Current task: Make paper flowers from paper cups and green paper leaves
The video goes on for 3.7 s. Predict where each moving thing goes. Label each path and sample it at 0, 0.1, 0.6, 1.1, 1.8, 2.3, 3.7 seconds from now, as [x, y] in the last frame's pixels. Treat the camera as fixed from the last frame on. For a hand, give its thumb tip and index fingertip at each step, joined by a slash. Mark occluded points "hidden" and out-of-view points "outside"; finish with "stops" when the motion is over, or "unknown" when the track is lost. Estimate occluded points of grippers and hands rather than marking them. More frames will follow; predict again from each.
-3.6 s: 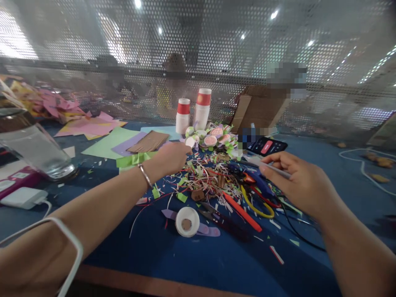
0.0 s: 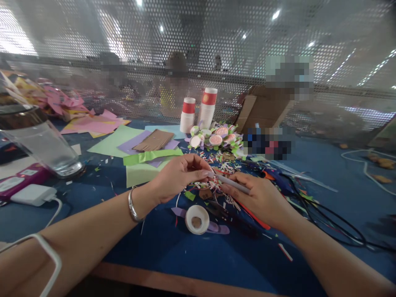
grey pen: [233, 184] [233, 184] [233, 185] [237, 195] [275, 126] hidden hidden
left hand: [212, 174]/[208, 171] [211, 173]/[208, 171] [209, 173]/[206, 171] [220, 189]/[211, 184] [202, 167]/[199, 157] [201, 167]/[201, 159] [214, 171]/[210, 178]
right hand: [221, 184]/[228, 193] [221, 184]/[229, 194] [221, 185]/[232, 197] [222, 191]/[244, 208] [276, 121]/[280, 129] unknown

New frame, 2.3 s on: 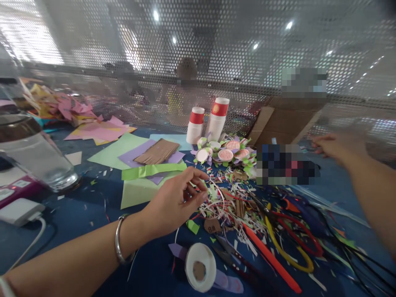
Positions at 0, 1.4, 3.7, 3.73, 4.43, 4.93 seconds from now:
white marker with teal end: hidden [238, 186] [243, 257] [241, 257] [238, 257] [241, 263]
left hand: [208, 195]/[207, 183] [225, 207]/[219, 215] unknown

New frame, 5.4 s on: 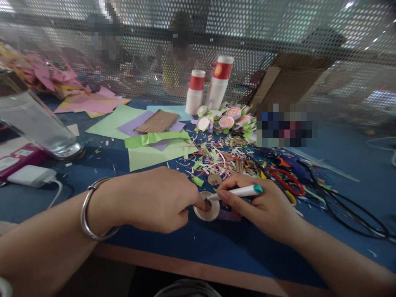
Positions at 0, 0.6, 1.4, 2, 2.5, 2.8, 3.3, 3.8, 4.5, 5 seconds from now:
white marker with teal end: [236, 193] [238, 191] [233, 215] [236, 219] [245, 210] [246, 206] [262, 200] [261, 199] [250, 196] [246, 195]
left hand: [183, 209]/[206, 217] [185, 207]/[201, 216] [203, 200]/[207, 211] [206, 193]/[204, 211] [205, 194]/[208, 210] [205, 195]/[209, 211] [204, 211]/[208, 204] [205, 205]/[208, 203] [195, 202]/[200, 181] [197, 226]/[206, 185]
right hand: [218, 192]/[220, 201] [219, 189]/[220, 198] [213, 213]/[212, 212] [216, 215]/[213, 218] [225, 204]/[224, 212] [226, 201]/[225, 210] [240, 191]/[240, 203] [239, 191]/[240, 203] [229, 193]/[231, 198] [229, 193]/[225, 193]

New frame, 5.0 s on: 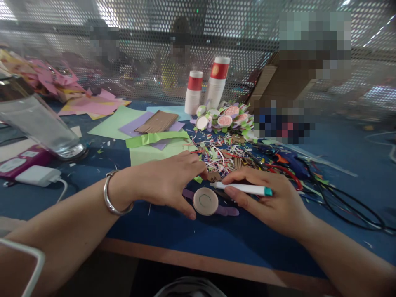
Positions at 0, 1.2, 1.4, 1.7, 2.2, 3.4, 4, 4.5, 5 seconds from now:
white marker with teal end: [243, 189] [235, 196] [234, 196] [233, 196] [233, 194] [246, 189] [248, 173] [240, 187] [240, 187]
orange marker: [242, 179] [242, 179] [242, 179] [242, 179] [242, 179] [242, 179] [242, 179] [262, 194] [254, 197]
left hand: [197, 220]/[205, 181] [201, 222]/[208, 192] [201, 222]/[205, 195] [203, 220]/[206, 194] [201, 221]/[207, 195] [200, 222]/[207, 194] [198, 220]/[207, 191] [199, 221]/[204, 192] [228, 210]/[225, 174]
right hand: [227, 188]/[223, 187] [218, 197]/[216, 196] [215, 198]/[213, 196] [215, 198]/[213, 198] [217, 194]/[218, 202] [229, 183]/[230, 194] [240, 174]/[238, 174] [245, 178]/[244, 181] [242, 186]/[244, 185]

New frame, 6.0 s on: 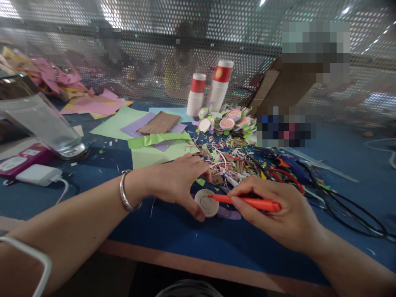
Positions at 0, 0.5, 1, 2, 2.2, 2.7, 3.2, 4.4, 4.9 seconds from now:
orange marker: [247, 202] [235, 199] [236, 202] [242, 193] [237, 190] [233, 190] [237, 196] [238, 196] [235, 187]
left hand: [201, 219]/[206, 183] [206, 222]/[208, 194] stops
right hand: [232, 198]/[230, 205] [223, 197]/[220, 201] [223, 199]/[222, 205] [228, 194]/[232, 201] [224, 190]/[226, 196] [221, 189]/[222, 194] [222, 186]/[234, 204] [222, 189]/[232, 205] [222, 182]/[229, 195]

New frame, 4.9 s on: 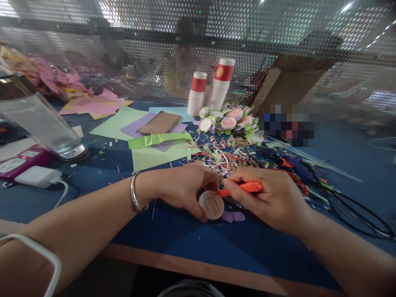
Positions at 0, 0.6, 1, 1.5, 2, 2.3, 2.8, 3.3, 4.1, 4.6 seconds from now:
orange marker: [239, 190] [240, 196] [234, 191] [234, 194] [233, 201] [235, 205] [232, 200] [237, 198] [237, 198] [238, 195]
right hand: [226, 183]/[232, 197] [225, 187]/[237, 204] [220, 181]/[233, 200] [221, 186]/[223, 200] [218, 195]/[223, 208] [221, 195]/[229, 214] [218, 195]/[217, 205] [223, 189]/[226, 207] [223, 193]/[226, 202] [222, 186]/[240, 206]

